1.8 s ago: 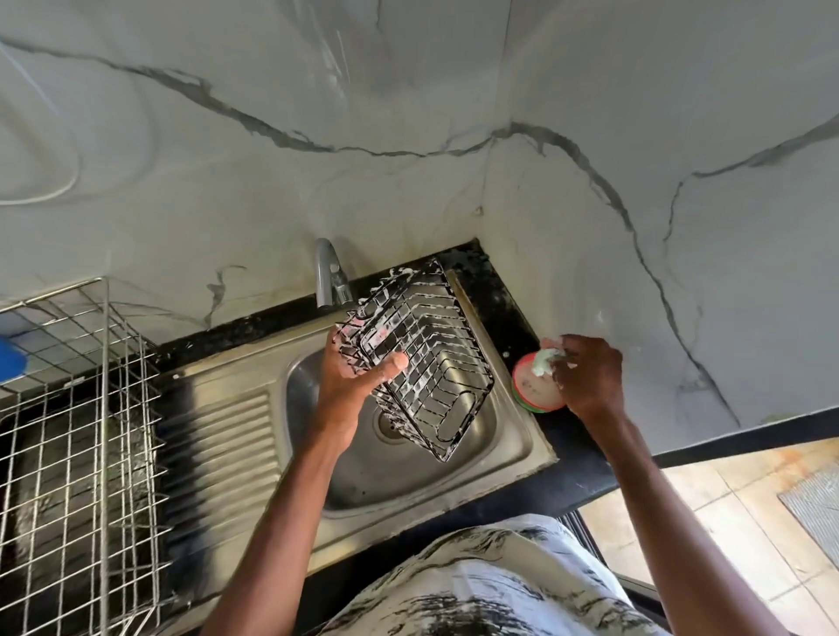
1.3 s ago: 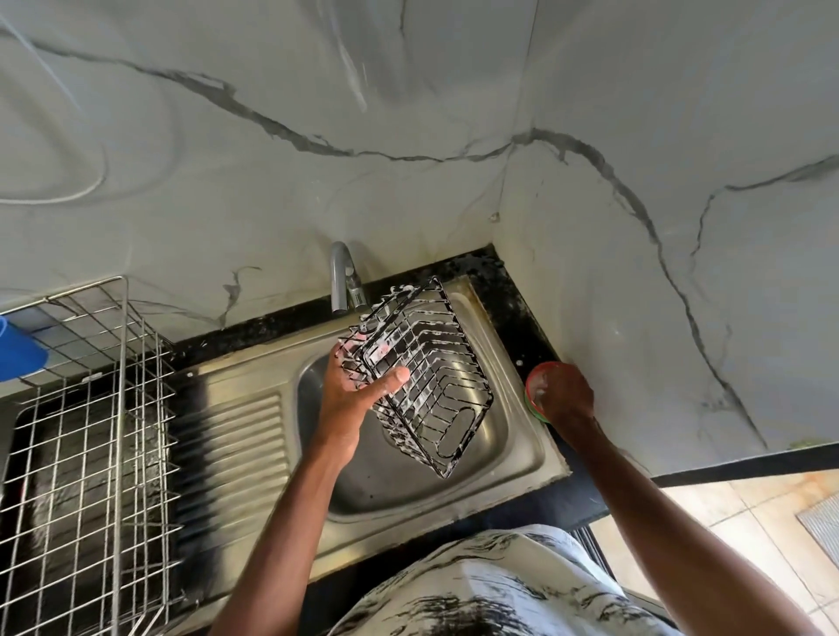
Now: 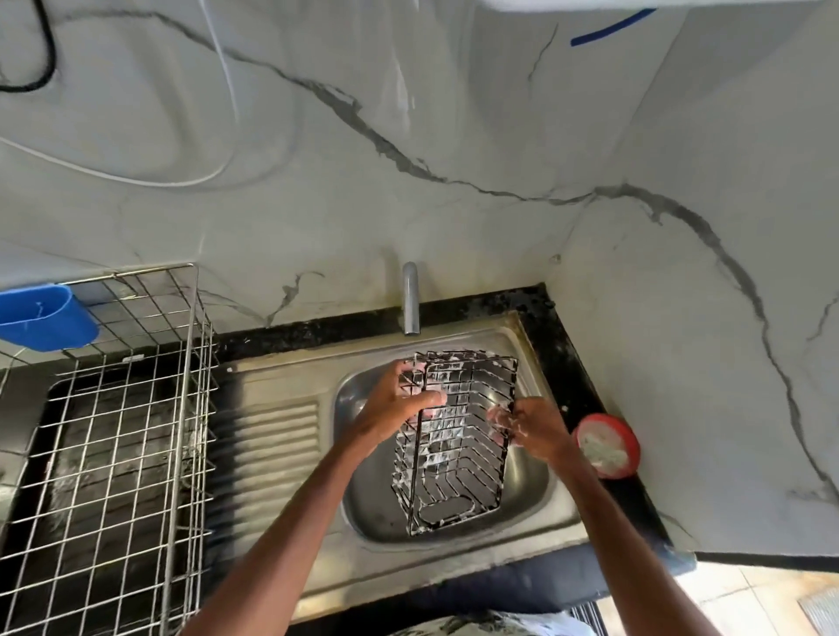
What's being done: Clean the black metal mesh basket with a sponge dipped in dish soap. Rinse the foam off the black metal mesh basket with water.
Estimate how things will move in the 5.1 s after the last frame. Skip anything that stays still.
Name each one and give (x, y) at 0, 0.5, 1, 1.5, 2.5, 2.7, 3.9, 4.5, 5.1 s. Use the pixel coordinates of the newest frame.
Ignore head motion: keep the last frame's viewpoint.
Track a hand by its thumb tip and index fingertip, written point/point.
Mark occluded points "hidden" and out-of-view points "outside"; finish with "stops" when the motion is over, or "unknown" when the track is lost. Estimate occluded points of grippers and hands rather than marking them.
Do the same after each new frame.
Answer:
black wire mesh basket: (454, 439) (442, 422) (446, 428) (475, 412) (475, 416) (465, 408) (456, 396) (427, 402) (419, 407)
left hand: (443, 398)/(424, 370) (422, 406)/(433, 358) (425, 395)/(446, 363) (405, 361)/(423, 327) (424, 371)/(424, 377) (426, 363)/(429, 373) (420, 349)/(436, 355) (411, 355)/(431, 364) (403, 361)/(422, 369)
right hand: (488, 406)/(495, 428) (526, 411)/(504, 380) (464, 415)/(467, 393) (483, 412)/(494, 411) (469, 417)/(486, 410) (451, 399)/(475, 402) (445, 368)/(463, 385) (427, 346)/(427, 350) (397, 333)/(391, 332)

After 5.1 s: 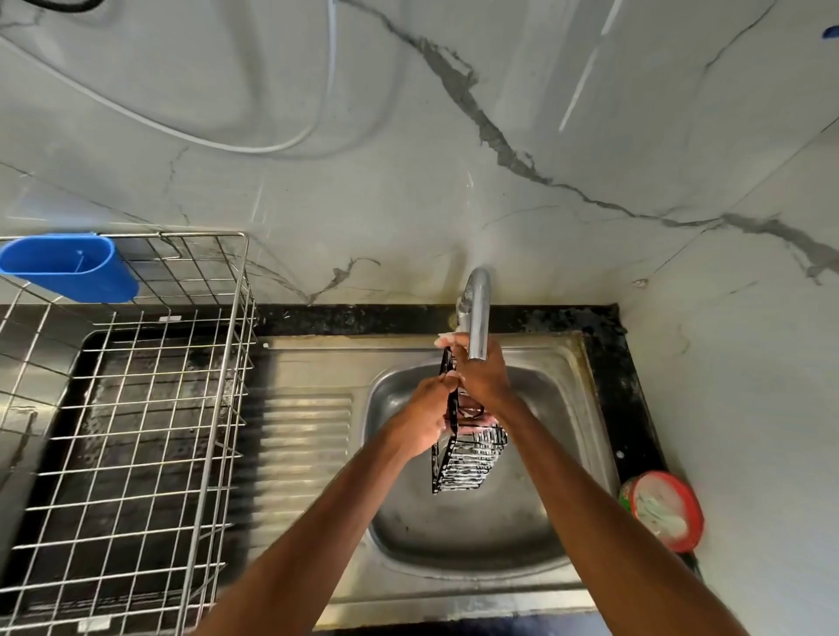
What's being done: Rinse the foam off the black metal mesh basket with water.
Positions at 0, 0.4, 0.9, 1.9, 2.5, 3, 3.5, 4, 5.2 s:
black wire mesh basket: (467, 435) (459, 408) (459, 436) (458, 421) (436, 418) (440, 425) (450, 412) (461, 402) (485, 431)
left hand: (457, 380)/(476, 392) (457, 368)/(476, 384) (466, 394)/(479, 407) (456, 398)/(465, 396) (440, 364)/(454, 368) (449, 373)/(467, 384) (449, 370)/(465, 383) (481, 358)/(488, 375) (461, 350)/(457, 375)
right hand: (455, 347)/(447, 344) (445, 419)/(453, 374) (441, 374)/(447, 324) (434, 400)/(436, 364) (455, 409)/(455, 373) (452, 367)/(442, 381) (450, 363)/(458, 353) (473, 366)/(490, 344) (506, 389)/(502, 415)

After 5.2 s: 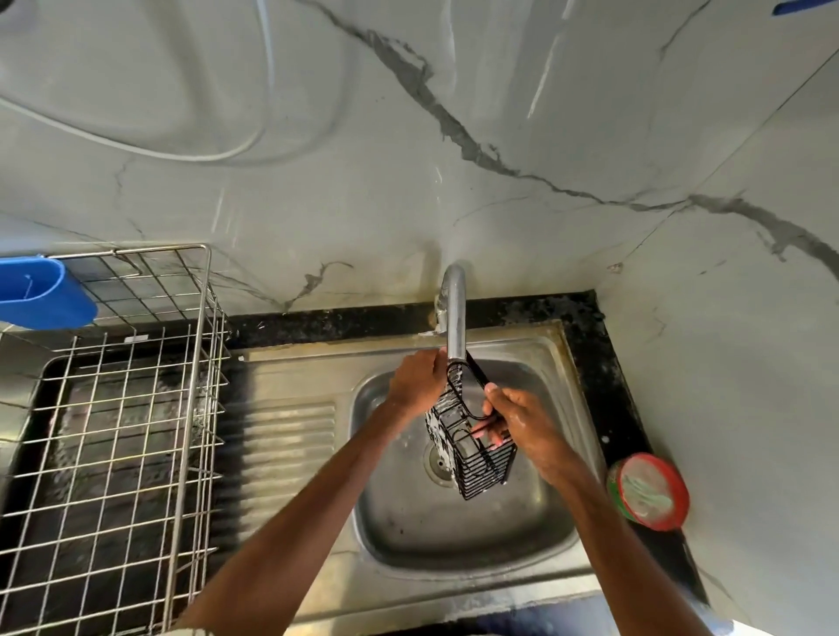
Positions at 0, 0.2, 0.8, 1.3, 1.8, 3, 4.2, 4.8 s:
black wire mesh basket: (469, 430) (471, 431) (467, 416) (461, 412) (464, 427) (451, 430) (430, 429) (432, 419)
left hand: (441, 349)/(439, 375) (466, 361)/(457, 366) (442, 354)/(443, 359) (445, 394)/(445, 356) (455, 371)/(452, 388) (429, 354)/(433, 360) (399, 389)/(423, 397) (390, 393)/(411, 386)
right hand: (488, 386)/(485, 413) (483, 386)/(474, 411) (490, 381)/(474, 396) (492, 378)/(472, 382) (492, 391)/(468, 395) (458, 380)/(455, 398) (417, 382)/(421, 346) (401, 372)/(425, 336)

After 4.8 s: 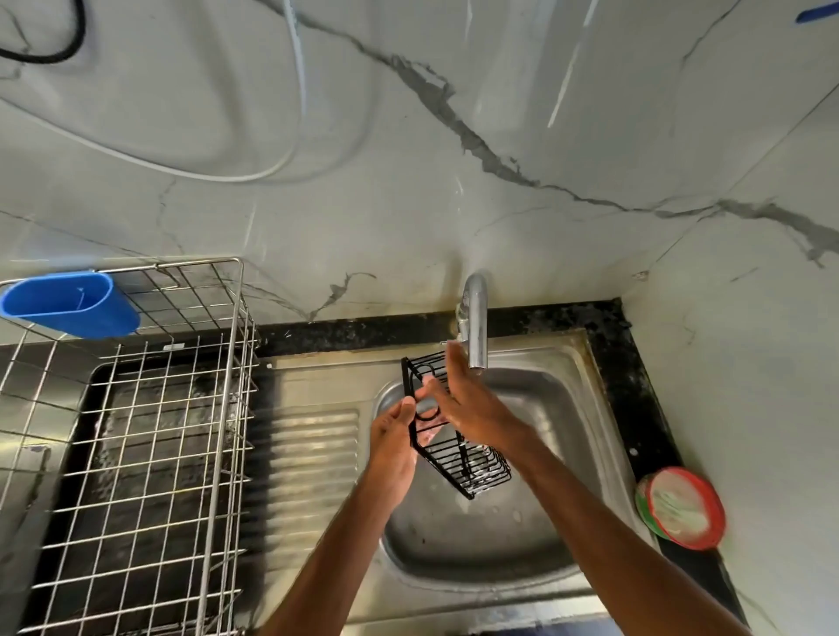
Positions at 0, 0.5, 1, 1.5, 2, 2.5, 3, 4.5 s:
black wire mesh basket: (454, 428) (448, 422) (463, 410) (458, 402) (449, 405) (443, 409) (440, 404) (446, 403)
left hand: (412, 401)/(432, 394) (406, 401)/(419, 393) (432, 379)/(437, 380) (463, 379)/(440, 391) (469, 378)/(415, 393) (458, 384)/(387, 390) (447, 373)/(384, 391) (448, 376)/(405, 394)
right hand: (423, 380)/(446, 345) (412, 397)/(435, 344) (455, 429)/(472, 353) (459, 429)/(465, 368) (460, 431)/(455, 370) (464, 390)/(461, 362) (457, 398)/(446, 367) (481, 385)/(470, 375)

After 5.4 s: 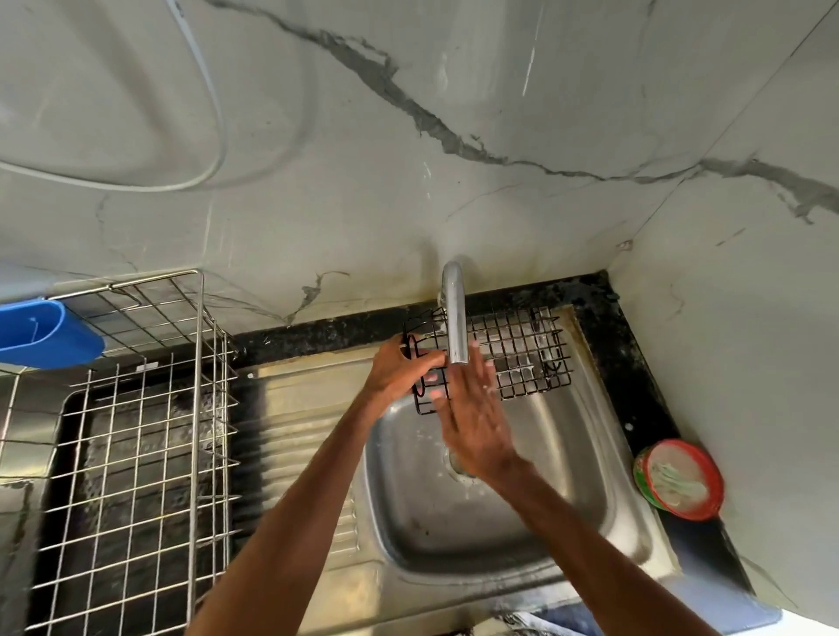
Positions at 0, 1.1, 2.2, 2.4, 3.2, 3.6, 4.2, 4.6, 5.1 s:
black wire mesh basket: (488, 358) (437, 386) (441, 386) (431, 388) (432, 387) (430, 391) (423, 394) (427, 396) (417, 395)
left hand: (448, 359)/(433, 345) (437, 363)/(420, 376) (434, 371)/(402, 373) (414, 383)/(393, 386) (420, 378)/(394, 383) (419, 378)/(394, 388) (418, 383)/(387, 384) (407, 398)/(386, 399) (400, 400)/(376, 397)
right hand: (437, 390)/(453, 349) (458, 445)/(472, 366) (402, 456)/(436, 363) (429, 454)/(468, 374) (469, 349)/(457, 347) (446, 389)/(432, 384) (460, 378)/(455, 374) (430, 330)/(436, 338) (465, 385)/(451, 378)

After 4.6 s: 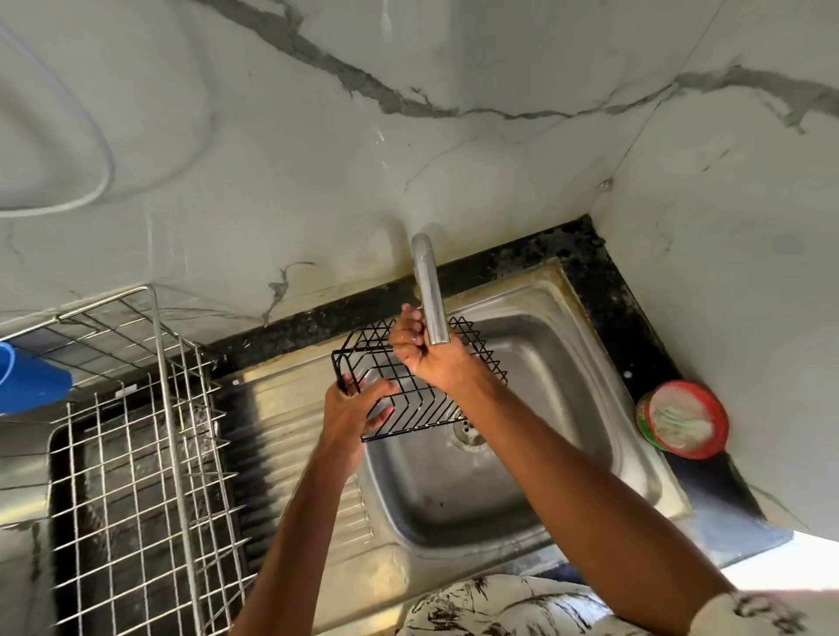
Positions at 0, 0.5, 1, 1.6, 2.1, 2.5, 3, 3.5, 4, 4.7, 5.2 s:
black wire mesh basket: (417, 378) (405, 379) (404, 379) (399, 378) (399, 384) (396, 385) (400, 384) (400, 386) (413, 384) (391, 380) (407, 380)
left hand: (395, 383)/(376, 386) (387, 388)/(364, 386) (387, 386)/(362, 385) (387, 387)/(360, 385) (387, 395)/(356, 391) (388, 392)/(353, 391) (391, 393)/(357, 395) (397, 400)/(366, 396) (400, 401)/(368, 393) (392, 390)/(357, 391) (390, 366)/(384, 384)
right hand: (407, 310)/(413, 319) (453, 360)/(438, 356) (456, 333)/(443, 336) (438, 356)/(419, 363) (451, 384)/(461, 347) (451, 368)/(461, 337) (458, 365)/(463, 337) (439, 375)/(450, 335) (407, 389)/(401, 345) (451, 384)/(459, 341) (433, 382)/(426, 352)

